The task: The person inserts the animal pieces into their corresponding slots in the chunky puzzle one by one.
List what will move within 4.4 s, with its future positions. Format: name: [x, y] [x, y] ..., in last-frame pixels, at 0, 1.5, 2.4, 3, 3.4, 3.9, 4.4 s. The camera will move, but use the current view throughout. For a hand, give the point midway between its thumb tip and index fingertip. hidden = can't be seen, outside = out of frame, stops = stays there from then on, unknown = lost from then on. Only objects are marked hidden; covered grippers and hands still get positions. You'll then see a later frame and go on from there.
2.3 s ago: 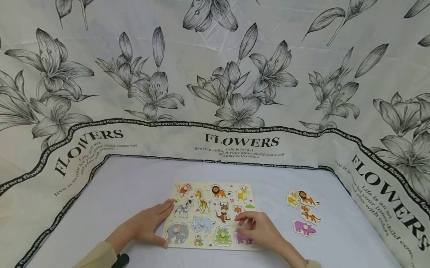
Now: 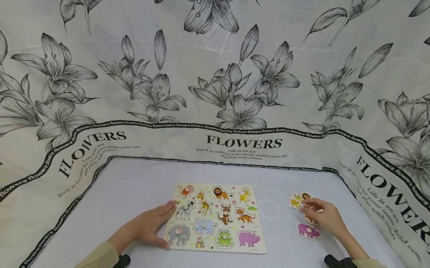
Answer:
right hand: [306, 204] [318, 198] [317, 197] [318, 198] [318, 199] [314, 198] [307, 198]

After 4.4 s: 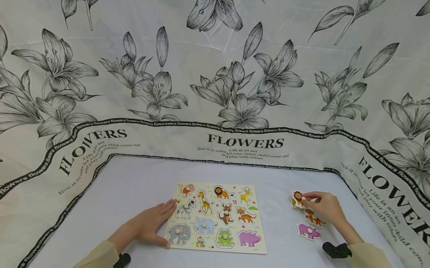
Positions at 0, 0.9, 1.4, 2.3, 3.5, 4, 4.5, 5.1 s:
lion puzzle piece: [302, 199] [285, 196] [274, 195] [256, 195] [243, 193] [237, 192] [231, 192] [226, 191]
right hand: [309, 198] [292, 195] [281, 193] [263, 193] [251, 191] [245, 190] [238, 190] [233, 189]

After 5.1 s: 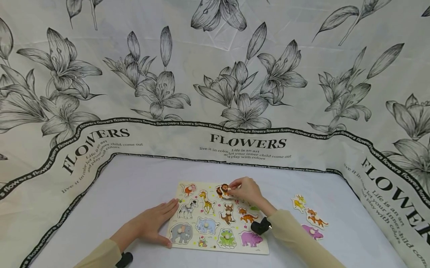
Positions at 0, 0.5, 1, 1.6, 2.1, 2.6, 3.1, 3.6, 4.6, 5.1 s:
right hand: [235, 189] [232, 190] [231, 191] [230, 191] [230, 191] [231, 192] [233, 192] [240, 193] [259, 188] [264, 193]

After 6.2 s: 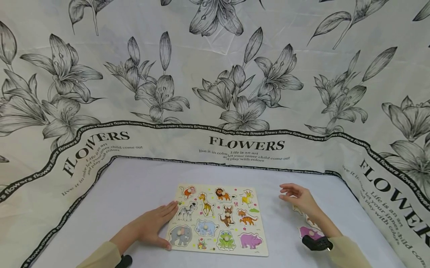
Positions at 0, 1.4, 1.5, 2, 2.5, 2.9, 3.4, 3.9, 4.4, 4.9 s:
right hand: [285, 189] [310, 193] [310, 193] [310, 197] [307, 199] [305, 200] stops

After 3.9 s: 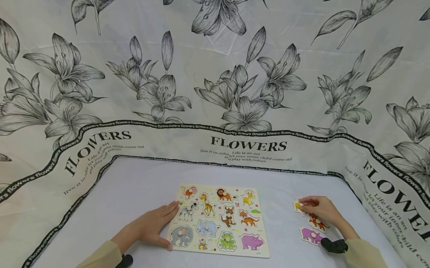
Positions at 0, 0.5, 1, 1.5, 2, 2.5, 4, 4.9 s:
yellow animal puzzle piece: [300, 206] [300, 206] [299, 203] [296, 201] [292, 199] [288, 201] [270, 200] [257, 198]
right hand: [305, 204] [306, 204] [304, 201] [302, 199] [298, 197] [293, 199] [276, 196] [264, 196]

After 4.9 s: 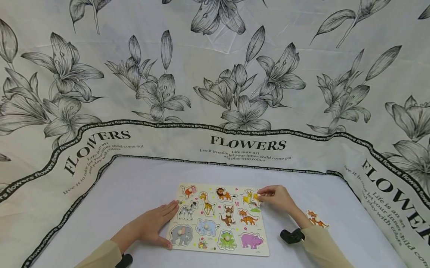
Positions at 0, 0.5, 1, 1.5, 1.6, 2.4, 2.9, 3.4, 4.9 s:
yellow animal puzzle piece: [257, 197] [251, 197] stops
right hand: [264, 195] [258, 195] [254, 196] [254, 196] [254, 196] [253, 197] [256, 195] [265, 195] [296, 201]

